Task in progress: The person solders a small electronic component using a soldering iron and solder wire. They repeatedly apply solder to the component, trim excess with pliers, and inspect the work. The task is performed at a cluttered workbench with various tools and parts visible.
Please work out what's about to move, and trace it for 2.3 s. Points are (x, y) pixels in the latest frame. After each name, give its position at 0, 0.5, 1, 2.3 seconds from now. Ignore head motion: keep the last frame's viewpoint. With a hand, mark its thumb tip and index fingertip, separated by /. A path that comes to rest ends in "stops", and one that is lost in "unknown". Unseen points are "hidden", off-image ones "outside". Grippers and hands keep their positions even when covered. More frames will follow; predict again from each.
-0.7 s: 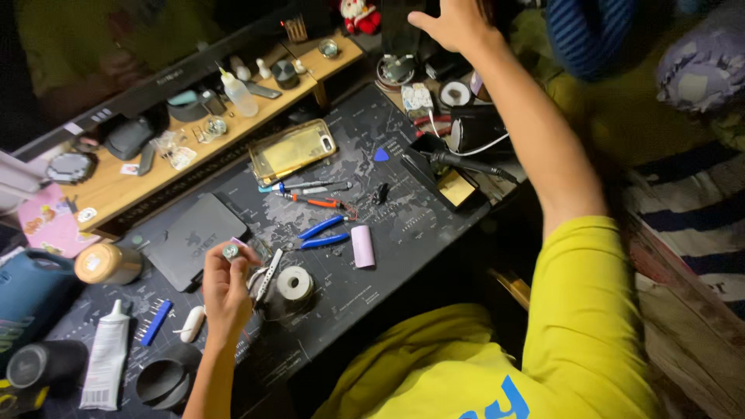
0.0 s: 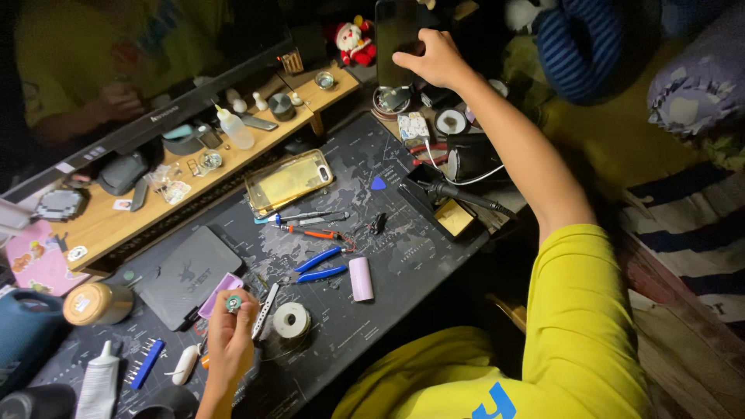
right hand: (395, 57)/(416, 56) (396, 79)/(411, 55) (396, 75)/(409, 54) (401, 71)/(410, 56)

